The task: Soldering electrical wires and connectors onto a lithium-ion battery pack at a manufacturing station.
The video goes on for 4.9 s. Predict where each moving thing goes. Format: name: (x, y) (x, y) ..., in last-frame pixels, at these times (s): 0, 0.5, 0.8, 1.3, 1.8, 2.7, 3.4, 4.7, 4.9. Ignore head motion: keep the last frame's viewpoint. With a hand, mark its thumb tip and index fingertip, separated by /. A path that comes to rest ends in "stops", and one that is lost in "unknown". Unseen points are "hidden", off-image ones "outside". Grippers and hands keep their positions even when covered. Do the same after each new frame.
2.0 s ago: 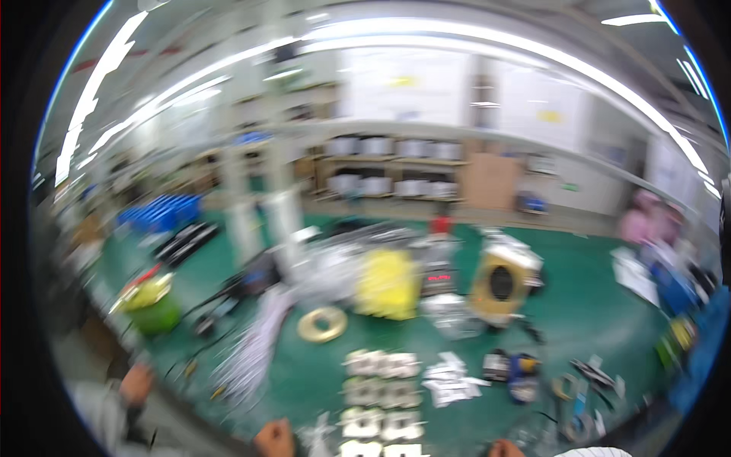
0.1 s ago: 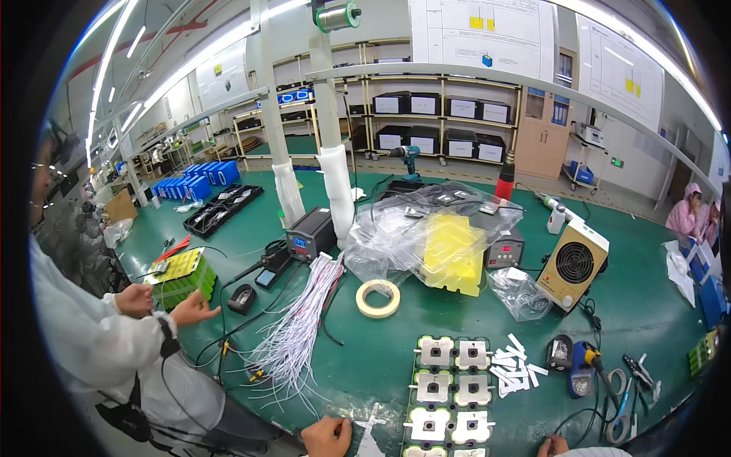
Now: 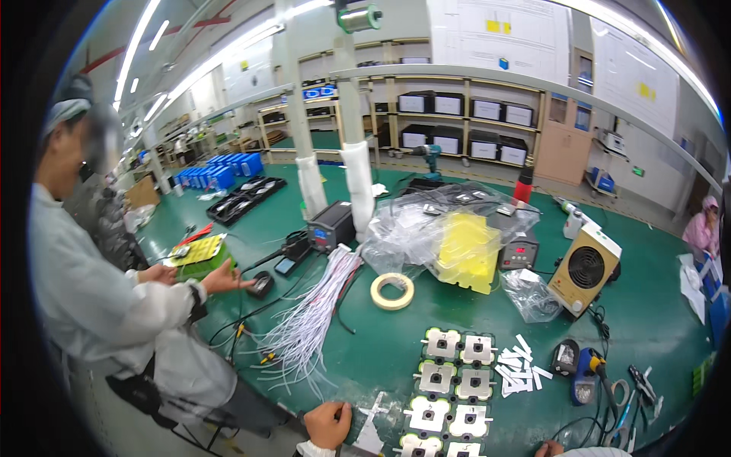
solder wire in thin black sleeve: (352, 276) (352, 276) (352, 276) (361, 247) (345, 194) (336, 262) hidden hidden hidden
left hand: (347, 406)/(343, 409) (342, 400)/(338, 404) (348, 398)/(343, 395) (353, 326)/(353, 325) (346, 331)/(343, 334) outside outside outside outside
right hand: (545, 444)/(549, 442) (533, 446)/(539, 438) (540, 448)/(541, 445) (541, 443)/(545, 439) (538, 437)/(544, 432) outside outside (573, 408)/(568, 394) (587, 377)/(586, 368)

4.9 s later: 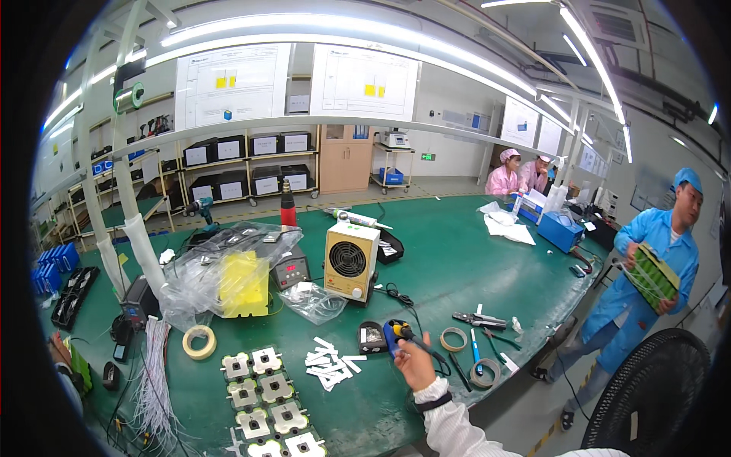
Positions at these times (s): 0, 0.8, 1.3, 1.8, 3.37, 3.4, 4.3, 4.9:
soldering iron with dark handle: (421, 345) (396, 374) (405, 452) outside outside outside (397, 456) (379, 425)
solder wire in thin black sleeve: hidden hidden (174, 340) (185, 334) (188, 337) (188, 337) (175, 337) (191, 325)
left hand: outside outside outside outside/(308, 454) outside/(316, 450) outside/(316, 450) (248, 456)/(245, 448) (270, 420)/(269, 414)
right hand: (404, 343)/(401, 336) (383, 365)/(386, 350) (396, 451)/(401, 444) outside/(385, 454) outside/(385, 453) outside/(385, 454) outside/(385, 450) (371, 429)/(365, 418)

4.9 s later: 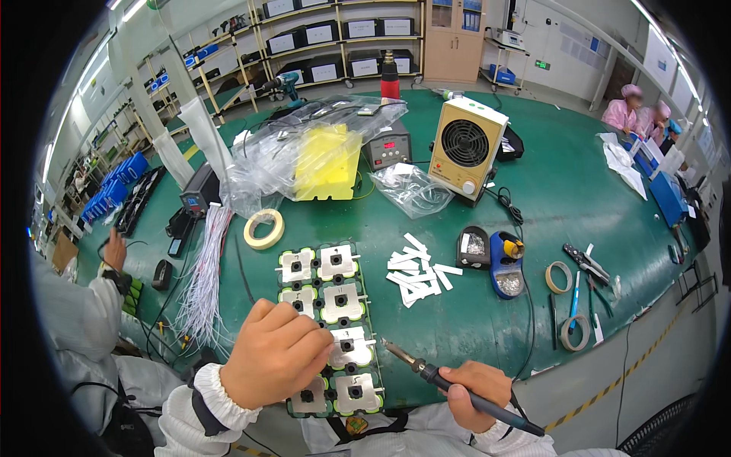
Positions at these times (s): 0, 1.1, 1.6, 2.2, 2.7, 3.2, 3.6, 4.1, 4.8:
soldering iron with dark handle: (463, 392) (455, 391) (455, 391) (456, 380) (445, 350) (442, 347) stops
solder wire in thin black sleeve: (234, 217) (235, 197) (235, 196) (209, 180) (243, 166) (249, 167) (248, 167) (216, 154) (239, 159)
left hand: (322, 351)/(323, 345) (346, 353)/(347, 345) (339, 337)/(344, 329) (295, 300)/(305, 293) (336, 302)/(336, 294) (346, 303)/(344, 297) (348, 305)/(351, 296) (296, 265)/(299, 258) (334, 295)/(337, 289)
right hand: (448, 386)/(444, 368) (441, 386)/(437, 371) (441, 386)/(437, 371) (449, 379)/(446, 362) (431, 343)/(426, 329) (429, 340)/(425, 328) (429, 341)/(424, 327) (429, 341)/(425, 329) (437, 336)/(435, 326)

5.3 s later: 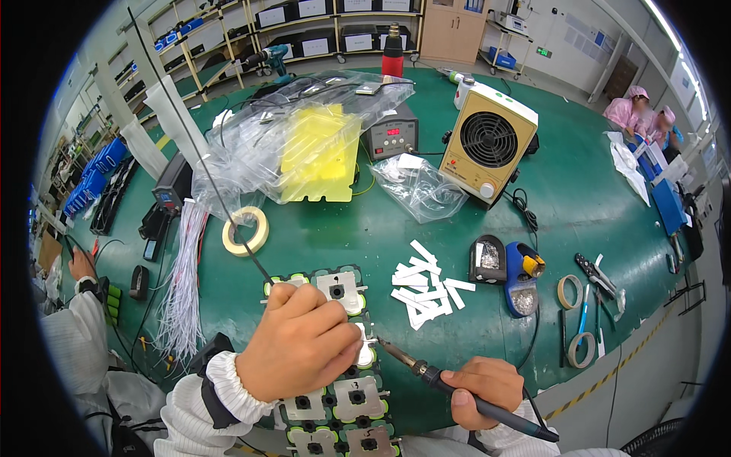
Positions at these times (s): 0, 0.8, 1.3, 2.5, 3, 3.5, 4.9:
soldering iron with dark handle: (465, 394) (470, 393) (504, 329) hidden (453, 345) hidden (487, 332)
solder wire in thin black sleeve: (207, 166) (227, 166) (182, 153) (194, 135) (196, 136) (196, 136) (145, 164)
left hand: (347, 344)/(351, 339) (337, 334)/(344, 327) (292, 310)/(300, 304) (330, 295)/(332, 292) (333, 295)/(335, 293) (338, 296)/(337, 292) (226, 341)/(224, 342)
right hand: (453, 391)/(448, 377) (458, 386)/(454, 373) (499, 311)/(506, 295) unknown

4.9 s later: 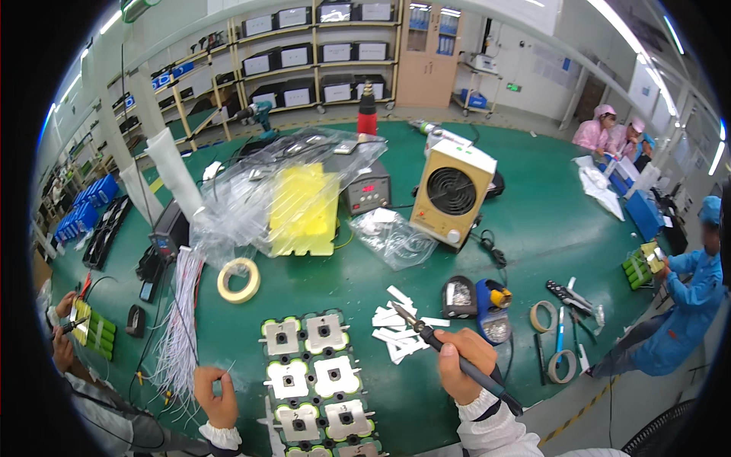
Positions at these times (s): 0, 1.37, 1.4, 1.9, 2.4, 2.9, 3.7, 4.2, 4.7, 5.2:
soldering iron with dark handle: (457, 358) (333, 361) (332, 361) (331, 362) (331, 361) (336, 362) (346, 406) stops
solder wire in thin black sleeve: (148, 211) (152, 269) (153, 271) (157, 262) (160, 255) (156, 253) (153, 280) stops
left hand: (225, 377)/(223, 378) (246, 354)/(241, 353) (246, 354)/(242, 353) (249, 354)/(245, 352) (255, 351)/(251, 350) (245, 351)/(240, 347) (255, 393)/(250, 392) (259, 391)/(254, 391) (262, 389)/(257, 389) (255, 396)/(251, 394)
right hand: (445, 347)/(441, 335) (313, 359)/(310, 348) (312, 359)/(309, 348) (312, 361)/(309, 349) (313, 358)/(311, 347) (314, 359)/(312, 348) (327, 404)/(323, 393) stops

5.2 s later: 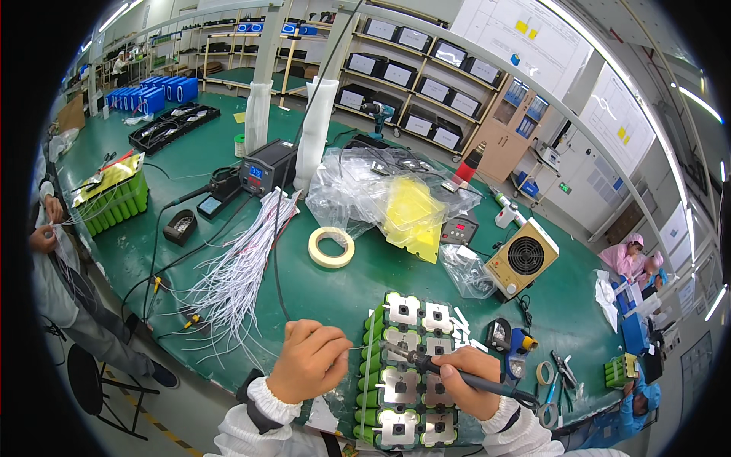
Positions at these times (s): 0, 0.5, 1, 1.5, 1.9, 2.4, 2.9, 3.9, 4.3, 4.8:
soldering iron with dark handle: (459, 374) (462, 414) (450, 428) (453, 425) (453, 425) (454, 424) (462, 455) stops
solder wire in thin black sleeve: (281, 200) (282, 213) (286, 209) (289, 206) (294, 208) (217, 208) (280, 235) (286, 235) (288, 234) (258, 228)
left hand: (342, 355)/(346, 351) (337, 391)/(340, 390) unknown
right hand: (442, 371)/(437, 362) (450, 413)/(447, 403) (428, 422)/(428, 411) (432, 419)/(430, 409) (432, 419)/(431, 409) (435, 419)/(433, 409) (447, 453)/(442, 442) outside/(432, 450) unknown

